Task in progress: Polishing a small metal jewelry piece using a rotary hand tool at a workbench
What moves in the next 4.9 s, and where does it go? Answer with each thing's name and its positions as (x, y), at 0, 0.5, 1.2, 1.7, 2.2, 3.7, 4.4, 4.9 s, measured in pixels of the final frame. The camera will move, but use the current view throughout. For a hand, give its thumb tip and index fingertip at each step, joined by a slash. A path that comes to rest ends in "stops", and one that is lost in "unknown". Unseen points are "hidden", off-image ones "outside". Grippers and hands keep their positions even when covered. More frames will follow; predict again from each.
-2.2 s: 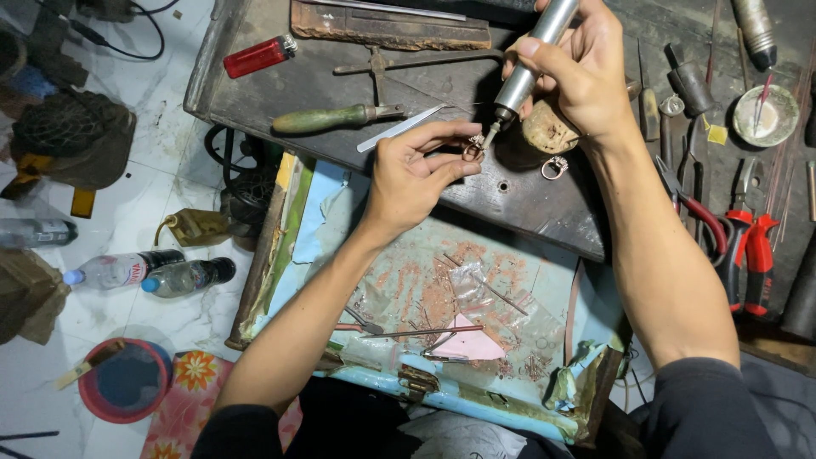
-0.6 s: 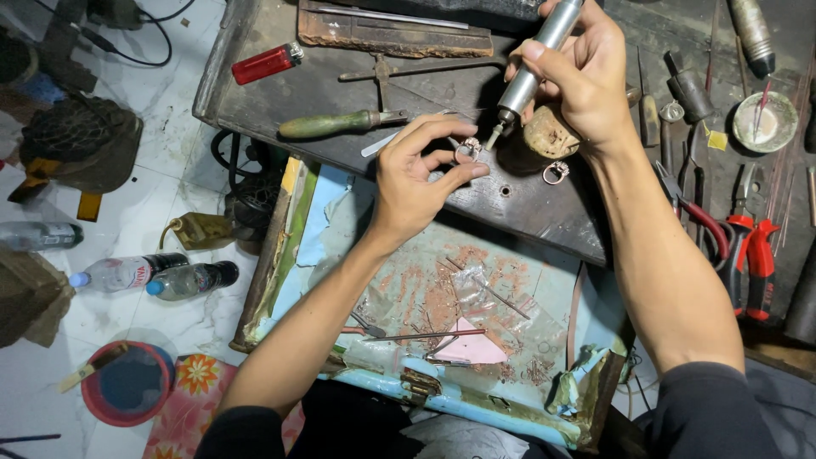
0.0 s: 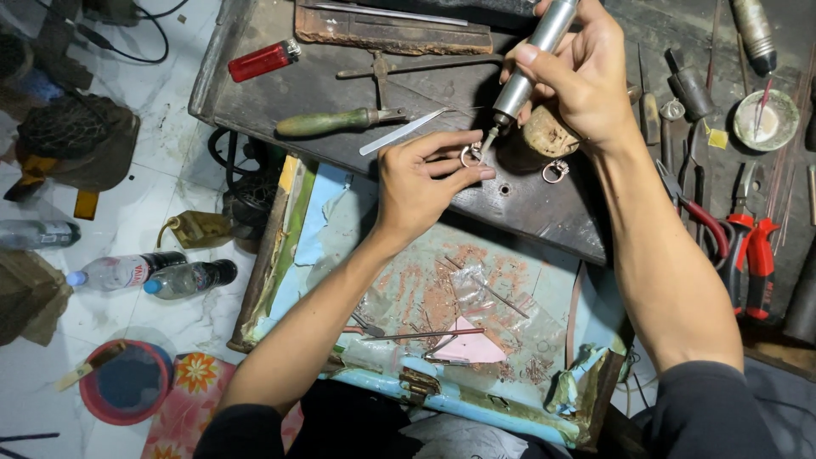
right hand: (518, 50)/(542, 16) (514, 53)/(544, 23) (516, 52)/(541, 21) (514, 54)/(538, 23) (508, 58)/(532, 29) (519, 42)/(541, 44) (511, 55)/(532, 26) (516, 47)/(541, 35)

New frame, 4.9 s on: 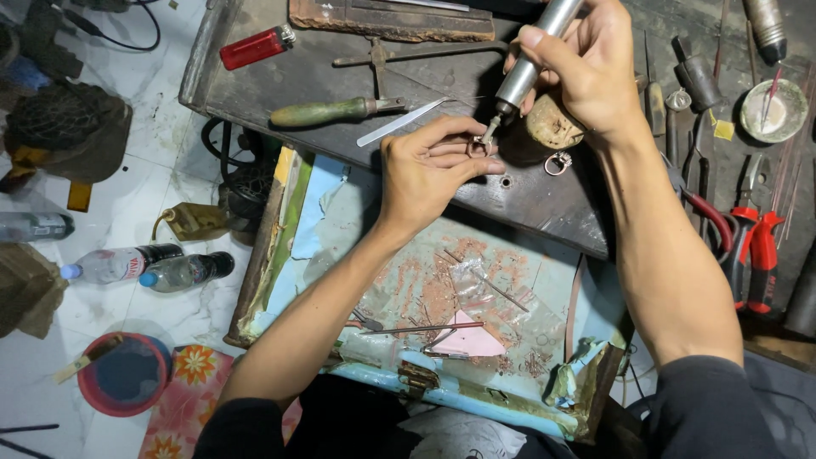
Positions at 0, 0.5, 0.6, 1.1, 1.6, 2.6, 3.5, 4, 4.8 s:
small metal ring: (479, 148) (477, 145) (474, 138) (477, 131) (477, 137) (477, 130) (479, 133) (477, 128) (478, 137)
left hand: (503, 168)/(486, 135) (501, 159)/(484, 133) (495, 157)/(480, 124) (487, 148)/(480, 119) (489, 150)/(486, 127) (481, 146)/(481, 120) (483, 149)/(484, 121) (475, 143)/(480, 116) (492, 155)/(483, 123)
right hand: (519, 33)/(545, 21) (531, 24)/(552, 25) (527, 28)/(552, 22) (529, 30)/(551, 6) (528, 23)/(553, 22) (531, 23)/(557, 16) (536, 16)/(554, 18) (540, 14)/(563, 12) (533, 21)/(560, 17)

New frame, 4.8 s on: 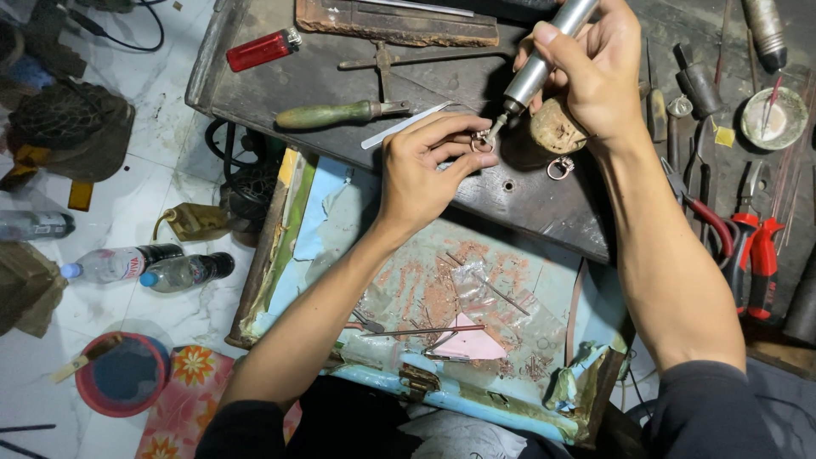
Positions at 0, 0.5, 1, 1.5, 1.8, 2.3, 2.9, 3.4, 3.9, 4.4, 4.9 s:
left hand: (496, 159)/(487, 127) (498, 158)/(488, 127) (496, 160)/(487, 130) (491, 151)/(485, 123) (492, 153)/(490, 118) (495, 154)/(491, 123) (494, 154)/(490, 124) (486, 148)/(485, 121) (486, 152)/(488, 121) (488, 154)/(489, 123) (478, 147)/(483, 115)
right hand: (537, 27)/(564, 24) (532, 32)/(564, 24) (542, 20)/(564, 20) (544, 21)/(568, 20) (543, 22)/(561, 23) (545, 19)/(566, 16) (543, 21)/(563, 20) (547, 20)/(570, 22) (541, 21)/(563, 23) (545, 19)/(570, 23) (553, 14)/(572, 22)

